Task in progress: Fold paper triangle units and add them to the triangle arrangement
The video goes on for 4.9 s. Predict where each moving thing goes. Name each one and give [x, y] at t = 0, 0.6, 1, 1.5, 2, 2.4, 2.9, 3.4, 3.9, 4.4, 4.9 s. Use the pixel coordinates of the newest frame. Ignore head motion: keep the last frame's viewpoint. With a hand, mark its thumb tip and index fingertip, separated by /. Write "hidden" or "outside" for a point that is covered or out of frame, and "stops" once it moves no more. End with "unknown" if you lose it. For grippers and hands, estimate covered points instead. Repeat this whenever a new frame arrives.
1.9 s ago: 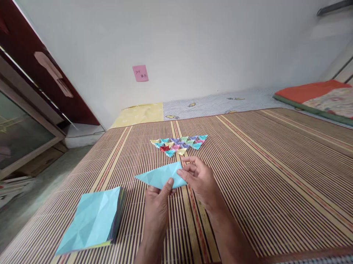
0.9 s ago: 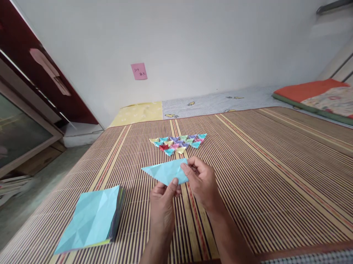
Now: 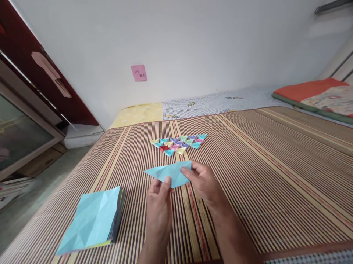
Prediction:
light blue folded paper: [172, 174] [182, 182] [175, 176] [170, 175] [169, 179] [173, 182] [186, 172] [178, 184] [180, 186] [171, 176] [167, 175]
left hand: [170, 176]/[170, 174] [182, 181]/[183, 181] [176, 179]/[172, 182] [169, 178]/[152, 168] [172, 177]/[172, 171] [175, 179]/[177, 174] [186, 182]/[189, 193] [184, 183]/[186, 184] [169, 178]/[171, 186] [174, 179]/[175, 173] [172, 179]/[170, 182]
right hand: [179, 168]/[176, 168] [180, 175]/[176, 176] [186, 162]/[177, 167] [176, 175]/[179, 182] [177, 174]/[178, 174] [177, 174]/[181, 180] [188, 162]/[193, 172] [178, 175]/[183, 181] [176, 179]/[186, 184] [172, 181]/[177, 181] [171, 183]/[174, 184]

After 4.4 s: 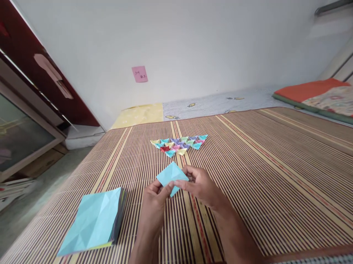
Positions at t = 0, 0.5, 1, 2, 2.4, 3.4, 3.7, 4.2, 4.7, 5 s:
light blue folded paper: [173, 177] [168, 176] [168, 178] [173, 179] [176, 182] [176, 181] [167, 176] [168, 175] [166, 176] [163, 179]
left hand: [176, 180]/[177, 174] [174, 181]/[171, 183] [174, 181]/[170, 181] [179, 184]/[181, 180] [183, 186]/[185, 182] [182, 183]/[184, 183] [176, 181]/[172, 175] [172, 181]/[169, 168] [172, 179]/[167, 176] [169, 176]/[166, 176]
right hand: [174, 182]/[179, 183] [173, 185]/[176, 185] [173, 186]/[177, 189] [185, 176]/[175, 174] [186, 175]/[176, 177] [178, 180]/[177, 183] [176, 184]/[168, 186] [178, 182]/[170, 185] [178, 184]/[169, 185] [177, 191]/[166, 194]

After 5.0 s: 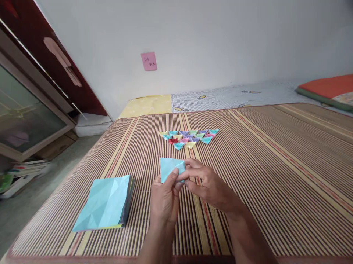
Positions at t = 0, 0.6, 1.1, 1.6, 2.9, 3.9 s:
light blue folded paper: [172, 169] [179, 171] [180, 173] [182, 174] [185, 173] [182, 171]
left hand: [180, 167]/[175, 167] [184, 171]/[184, 173] [182, 172]/[182, 169] [182, 173]/[183, 166] [185, 173]/[185, 167] [190, 172]/[191, 173]
right hand: [186, 183]/[176, 184] [192, 165]/[185, 166] [192, 168]/[182, 167] [191, 166]/[185, 165] [189, 168]/[190, 171] [191, 162]/[195, 174]

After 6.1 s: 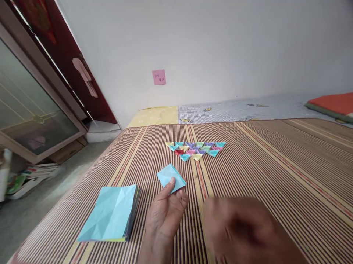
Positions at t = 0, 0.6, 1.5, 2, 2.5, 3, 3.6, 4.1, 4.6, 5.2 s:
light blue folded paper: [172, 178] [174, 178] [175, 182] [172, 182] [184, 188] [186, 188] [190, 188] stops
left hand: [175, 180]/[174, 175] [180, 178]/[180, 180] [179, 178]/[181, 180] [179, 178]/[176, 181] [192, 186]/[191, 190] [192, 186]/[194, 191] [197, 187]/[195, 186] [199, 188]/[197, 188] [199, 187]/[197, 183] [199, 187]/[198, 185]
right hand: [202, 219]/[215, 247] [186, 186]/[188, 190] [185, 185]/[190, 195] [182, 187]/[189, 198] [192, 176]/[193, 184] [197, 176]/[189, 178] [203, 175]/[203, 184] [202, 176]/[205, 188] [200, 181]/[204, 190] [205, 173]/[211, 189]

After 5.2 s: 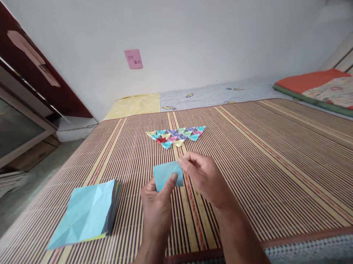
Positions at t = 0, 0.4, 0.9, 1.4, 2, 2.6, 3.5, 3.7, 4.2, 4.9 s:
light blue folded paper: [168, 175] [168, 176] [169, 172] [165, 170] [163, 166] [172, 165] [166, 166] [166, 165] [167, 165] [165, 168]
left hand: [176, 173]/[175, 170] [176, 173]/[175, 171] [175, 171]/[173, 169] [171, 170]/[168, 168] [172, 173]/[166, 173] [174, 172]/[169, 170] [165, 169]/[165, 169] [163, 170]/[164, 168] [164, 170]/[167, 170] [162, 169]/[161, 172]
right hand: [179, 158]/[185, 172] [173, 166]/[179, 173] [175, 161]/[185, 172] [169, 171]/[177, 179] [168, 173]/[173, 174] [172, 166]/[177, 172] [170, 166]/[170, 168] [172, 163]/[172, 169] [170, 167]/[176, 171] [168, 167]/[174, 173]

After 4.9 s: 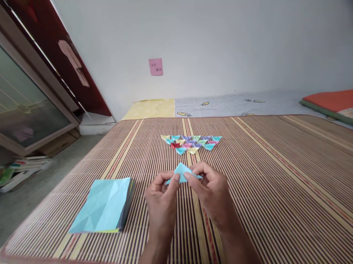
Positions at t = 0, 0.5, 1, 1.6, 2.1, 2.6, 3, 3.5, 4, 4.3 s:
light blue folded paper: [183, 173] [180, 175] [185, 179] [185, 186] [184, 178] [189, 187] [176, 175] [161, 170] [174, 172] [175, 174]
left hand: [180, 174]/[178, 177] [177, 174]/[173, 176] [183, 176]/[179, 178] [194, 184]/[188, 189] [184, 177]/[183, 181] [191, 183]/[187, 187] [179, 174]/[173, 182] [165, 170]/[159, 174] [172, 171]/[170, 175] [175, 172]/[174, 174]
right hand: [187, 173]/[192, 180] [185, 175]/[190, 183] [185, 173]/[185, 170] [184, 177]/[186, 185] [180, 180]/[191, 189] [198, 166]/[203, 181] [177, 181]/[185, 196] [181, 185]/[184, 198] [179, 191]/[188, 201] [188, 174]/[188, 184]

